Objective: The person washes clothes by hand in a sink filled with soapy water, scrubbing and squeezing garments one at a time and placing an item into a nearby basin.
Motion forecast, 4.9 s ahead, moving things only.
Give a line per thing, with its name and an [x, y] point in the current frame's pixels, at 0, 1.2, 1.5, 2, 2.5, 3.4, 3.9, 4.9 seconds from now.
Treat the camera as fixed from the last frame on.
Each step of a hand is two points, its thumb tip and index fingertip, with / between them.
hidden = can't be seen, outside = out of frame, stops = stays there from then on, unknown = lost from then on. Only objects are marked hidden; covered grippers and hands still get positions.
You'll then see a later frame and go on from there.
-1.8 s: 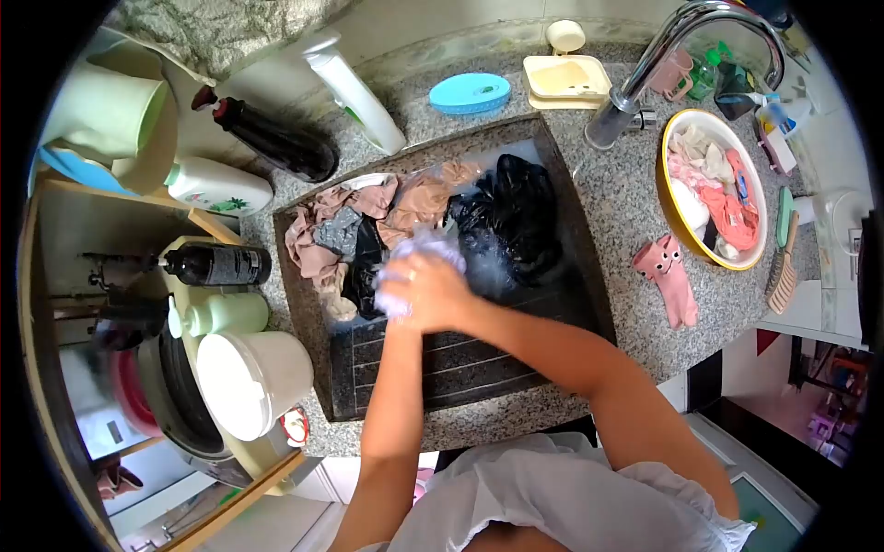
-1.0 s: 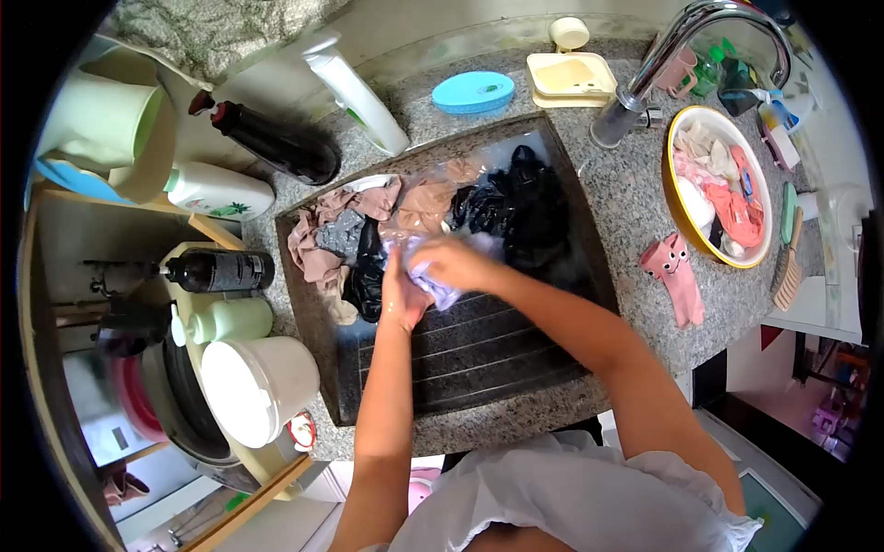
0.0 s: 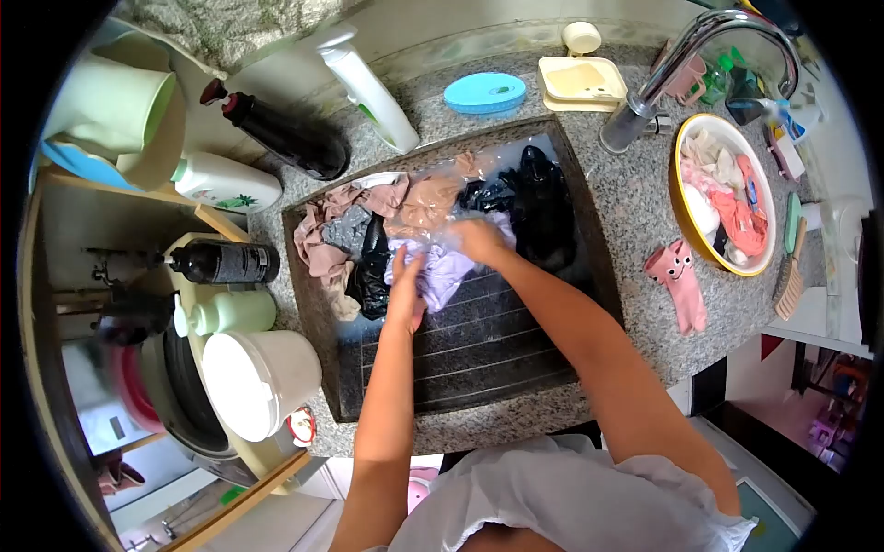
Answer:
lavender garment: [442, 268] [453, 259] [434, 283] [435, 277] [381, 278] [443, 275] [450, 267] [438, 271]
left hand: [419, 255]/[418, 245] [408, 259]/[433, 252] [426, 256]/[442, 246] [427, 287]/[417, 262] [341, 225]/[343, 197] [411, 268]/[429, 259] [409, 281]/[409, 267] [419, 264]/[429, 249]
right hand: [454, 253]/[447, 244] [408, 310]/[396, 306] [430, 257]/[424, 252] [465, 279]/[454, 248] [420, 332]/[385, 275] [380, 344]/[367, 337] [477, 239]/[467, 226] [453, 246]/[458, 233]

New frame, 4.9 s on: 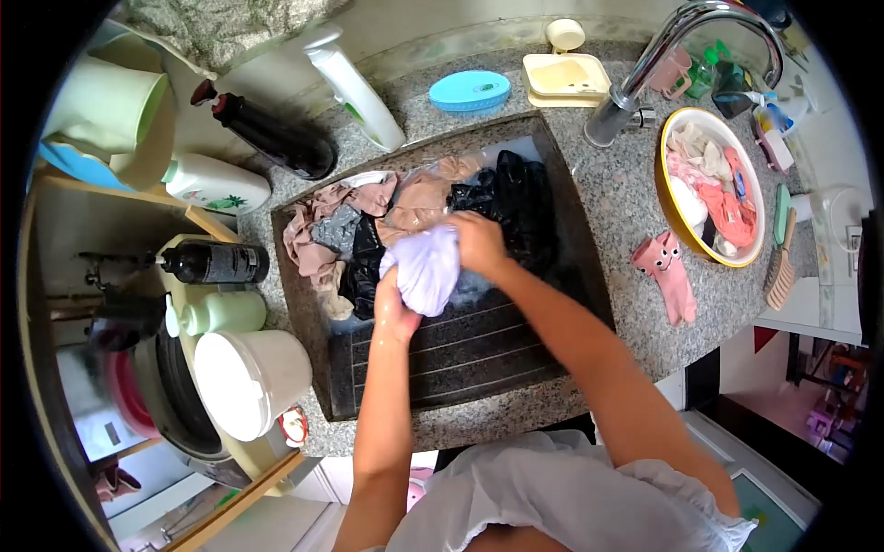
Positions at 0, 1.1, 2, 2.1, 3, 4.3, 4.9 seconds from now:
left hand: [406, 261]/[416, 246] [404, 251]/[418, 241] [425, 264]/[421, 253] [418, 253]/[427, 240] [396, 249]/[415, 238] [409, 251]/[421, 240] [401, 271]/[384, 263]
right hand: [441, 242]/[445, 230] [434, 272]/[429, 251] [396, 332]/[382, 317] [424, 272]/[420, 252] [393, 356]/[374, 346] [421, 264]/[419, 247] [453, 250]/[437, 238]

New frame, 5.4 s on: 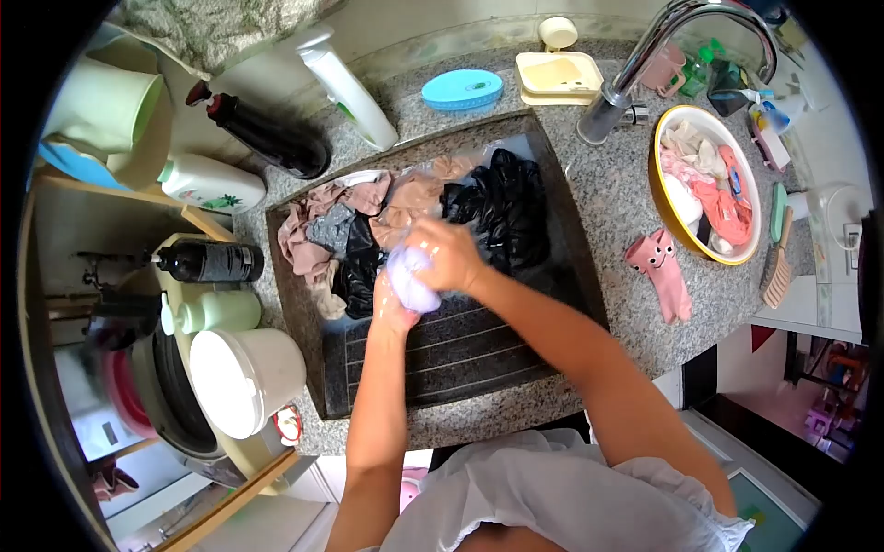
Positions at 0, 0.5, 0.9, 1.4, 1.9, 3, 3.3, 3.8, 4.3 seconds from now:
lavender garment: [410, 277] [419, 259] [406, 267] [420, 270] [406, 271] [404, 272] [426, 274] [417, 261] [419, 270]
left hand: [403, 253]/[416, 241] [397, 273]/[381, 263] [402, 234]/[424, 234] [399, 273]/[384, 255] [392, 246]/[422, 242] [436, 276]/[429, 267] [405, 258]/[420, 252] [389, 258]/[389, 253] [404, 249]/[420, 241]
right hand: [411, 274]/[407, 249] [461, 248]/[441, 236] [393, 350]/[379, 340] [464, 276]/[442, 266] [382, 352]/[368, 342] [383, 356]/[366, 340] [439, 251]/[434, 232] [438, 251]/[421, 240] [427, 258]/[425, 235]

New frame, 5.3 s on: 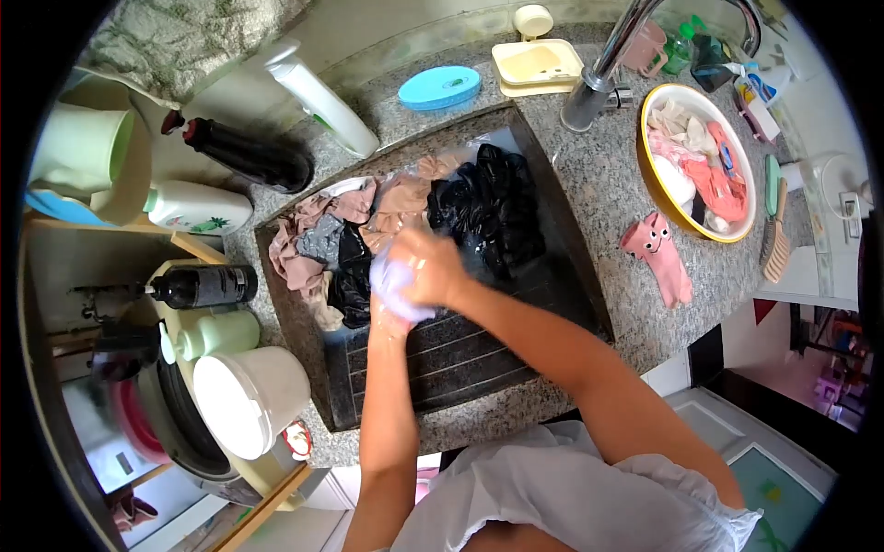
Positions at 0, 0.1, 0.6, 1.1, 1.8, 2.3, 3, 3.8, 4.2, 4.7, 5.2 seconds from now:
lavender garment: [394, 287] [411, 280] [411, 265] [407, 280] [404, 281] [417, 263] [435, 233] [452, 263] [455, 252] [460, 232] [492, 236]
left hand: [396, 259]/[409, 247] [395, 269]/[404, 260] [387, 268]/[387, 261] [400, 259]/[409, 250] [414, 314]/[368, 264] [404, 286]/[380, 231] [371, 246]/[423, 222] [403, 321]/[463, 275] [477, 281]/[466, 259] [472, 272]/[433, 256] [479, 302]/[473, 259]
right hand: [397, 286]/[390, 258] [421, 260]/[416, 232] [430, 252]/[420, 235] [413, 271]/[410, 251] [400, 288]/[382, 291] [426, 318]/[385, 224] [401, 235]/[392, 202] [480, 200]/[407, 200] [403, 252]/[406, 241] [432, 208]/[445, 206] [526, 235]/[508, 220]

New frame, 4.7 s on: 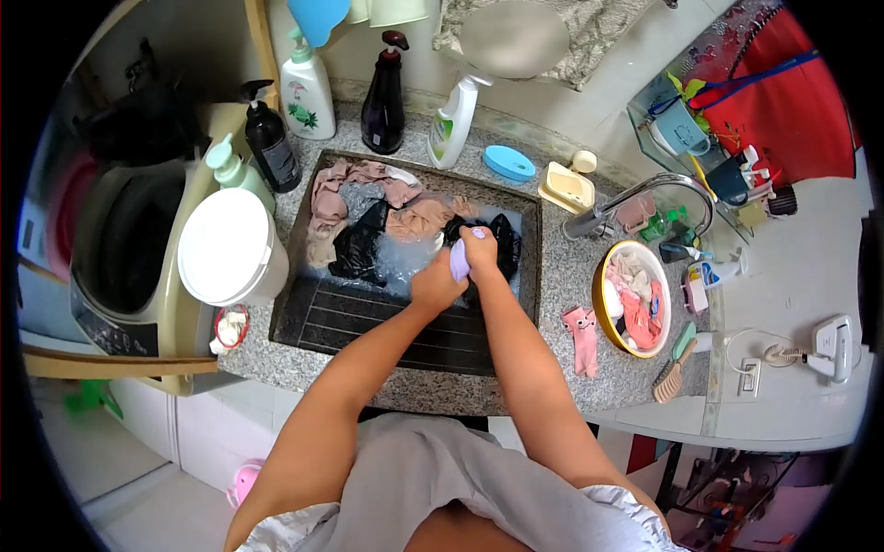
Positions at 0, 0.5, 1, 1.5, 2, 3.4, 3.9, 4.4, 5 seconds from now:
lavender garment: [460, 257] [489, 263] [641, 267] [633, 282] stops
cream garment: hidden hidden hidden hidden hidden [447, 230] [415, 239] [467, 249] [430, 254]
left hand: [466, 279]/[446, 255] [486, 282]/[485, 263] [453, 326]/[468, 309] [412, 320]/[420, 310] [384, 323]/[392, 312] [476, 177]/[468, 191] [392, 178]/[388, 196] [447, 264]/[455, 263] [437, 213]/[450, 220]
right hand: [463, 226]/[467, 232] [525, 265]/[515, 254] [652, 279]/[655, 274] [464, 258]/[456, 246] [449, 273]/[450, 271] [493, 212]/[501, 193] [475, 233]/[467, 233] [479, 173]/[469, 175] [477, 254]/[450, 265]

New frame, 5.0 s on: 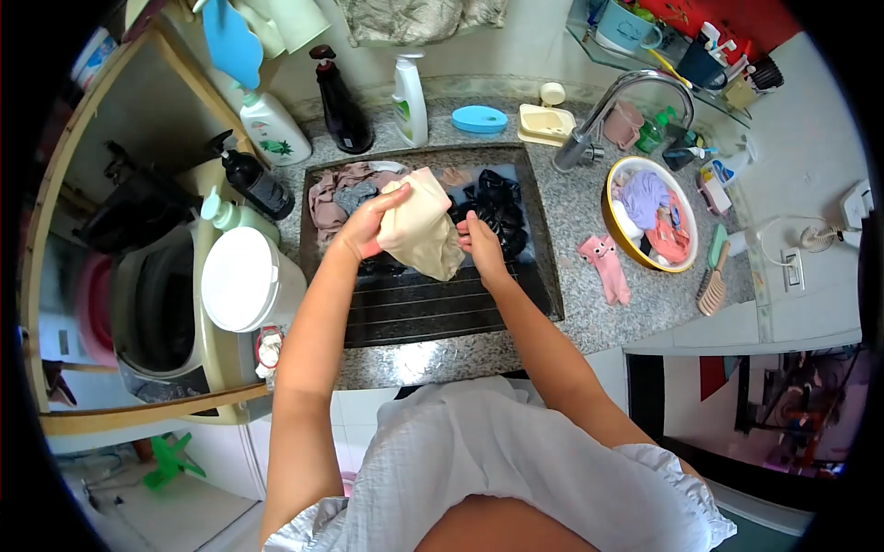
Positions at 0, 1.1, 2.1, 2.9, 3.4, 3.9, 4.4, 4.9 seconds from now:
cream garment: [420, 226] [423, 188] [416, 228] [404, 164] [431, 284] [434, 266] [416, 258] [428, 244]
left hand: [406, 187]/[425, 189] [344, 136]/[350, 151] [410, 236]/[407, 231] [312, 146]/[303, 149] [373, 284]/[371, 291] [424, 272]/[415, 245] [440, 280]/[436, 256] [409, 219]/[405, 223]
right hand: [467, 213]/[449, 231] [503, 129]/[503, 136] [432, 226]/[432, 225] [498, 96]/[497, 97] [485, 258]/[486, 262] [457, 286]/[447, 248] [464, 245]/[463, 240] [441, 219]/[448, 198]

